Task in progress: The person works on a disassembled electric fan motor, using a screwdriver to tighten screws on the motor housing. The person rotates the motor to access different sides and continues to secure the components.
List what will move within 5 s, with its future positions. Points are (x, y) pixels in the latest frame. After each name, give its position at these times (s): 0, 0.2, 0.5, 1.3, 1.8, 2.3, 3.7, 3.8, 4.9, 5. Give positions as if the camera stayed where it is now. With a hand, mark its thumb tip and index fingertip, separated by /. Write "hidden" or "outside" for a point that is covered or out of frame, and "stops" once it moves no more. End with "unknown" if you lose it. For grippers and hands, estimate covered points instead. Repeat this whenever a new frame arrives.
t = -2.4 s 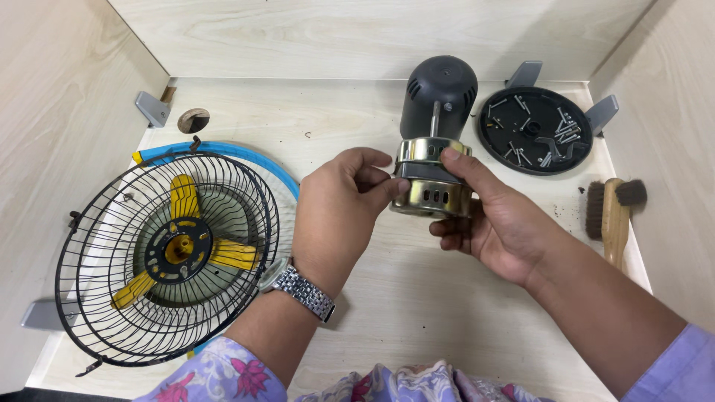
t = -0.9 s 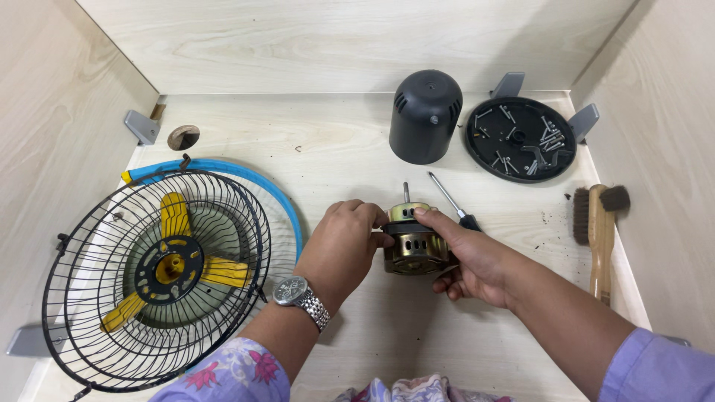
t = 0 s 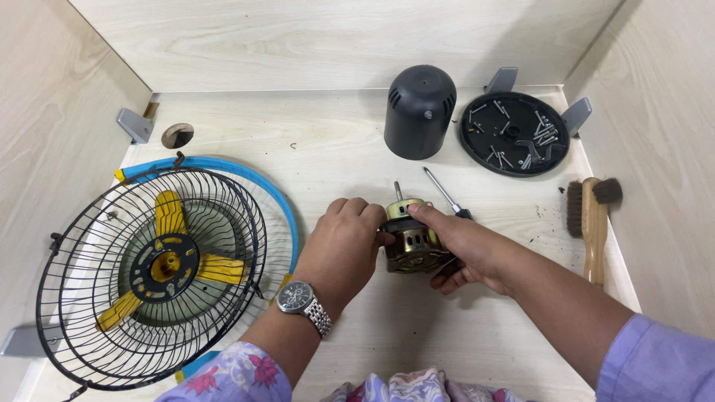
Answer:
brass-colored fan motor: (414, 237) (415, 237) (414, 238) (413, 235) (411, 235) (412, 237) (411, 237) (411, 237) (395, 212) (388, 207)
left hand: (383, 235)/(377, 228) (385, 234)/(373, 232) (385, 235)/(385, 226) (382, 237)/(382, 225) (380, 235)/(376, 233) (382, 240)/(375, 238) (379, 238)/(384, 226) (384, 240)/(378, 232) (368, 212)/(361, 205) (359, 210)/(351, 207)
right hand: (409, 202)/(411, 251) (410, 202)/(408, 249) (408, 202)/(405, 248) (405, 200)/(407, 242) (406, 199)/(408, 239) (405, 203)/(405, 240) (405, 203)/(408, 243) (406, 205)/(408, 242) (432, 183)/(411, 206) (435, 179)/(412, 196)

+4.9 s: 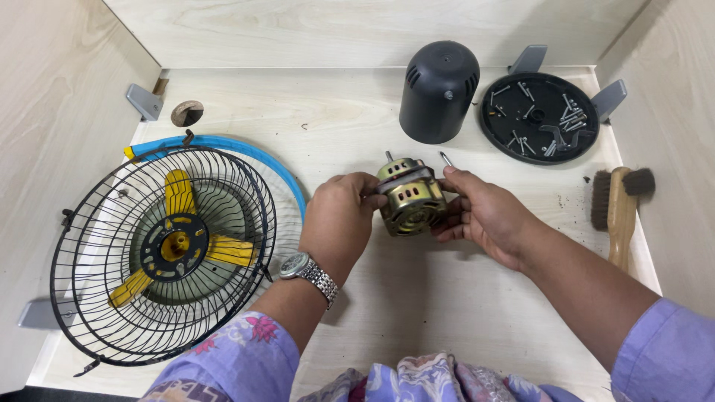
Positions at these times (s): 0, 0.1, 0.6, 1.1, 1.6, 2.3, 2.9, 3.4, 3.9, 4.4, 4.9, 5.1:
brass-colored fan motor: (409, 197) (401, 191) (393, 189) (395, 187) (399, 185) (398, 183) (397, 189) (396, 188) (401, 189) (401, 189) (389, 188) (388, 183)
left hand: (381, 196)/(374, 188) (371, 193)/(363, 190) (359, 200)/(354, 199) (363, 194)/(351, 202) (363, 198)/(357, 192) (368, 180)/(356, 176) (388, 167)/(385, 157) (386, 168)/(387, 152) (387, 170)/(384, 149) (399, 171)/(376, 163) (387, 167)/(382, 154) (388, 163)/(363, 150)
right hand: (449, 167)/(426, 191) (453, 164)/(427, 181) (413, 177)/(415, 183) (528, 153)/(523, 147) (529, 145)/(530, 135) (526, 107)/(527, 101) (415, 178)/(413, 173) (409, 181)/(406, 174) (395, 169)/(407, 168) (422, 161)/(404, 151) (472, 162)/(466, 155) (541, 136)/(538, 127)

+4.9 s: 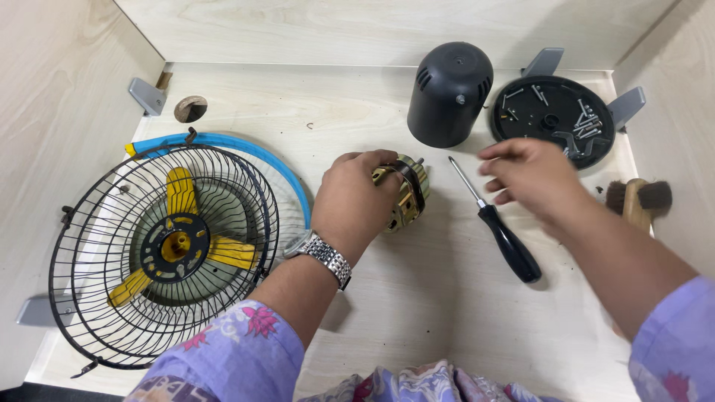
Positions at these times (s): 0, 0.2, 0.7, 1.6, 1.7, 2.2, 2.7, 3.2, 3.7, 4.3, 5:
small silver screw: hidden hidden hidden (410, 174) (412, 174) (418, 179) (418, 182) (416, 189) stops
left hand: (398, 171)/(393, 157) (399, 168)/(372, 153) (403, 172)/(389, 174) (407, 186)/(392, 182) (404, 191)/(389, 187) (406, 194)/(394, 186) (408, 193)/(394, 187) (406, 196)/(391, 192) stops
right hand: (485, 166)/(479, 159) (557, 141)/(554, 132) (543, 142)/(543, 134) (419, 176)/(421, 177) (421, 176)/(421, 178) (426, 183)/(425, 179) (429, 188)/(431, 186) (427, 195)/(427, 191) (428, 196)/(428, 192) (424, 195)/(428, 191) (424, 187)/(427, 191)

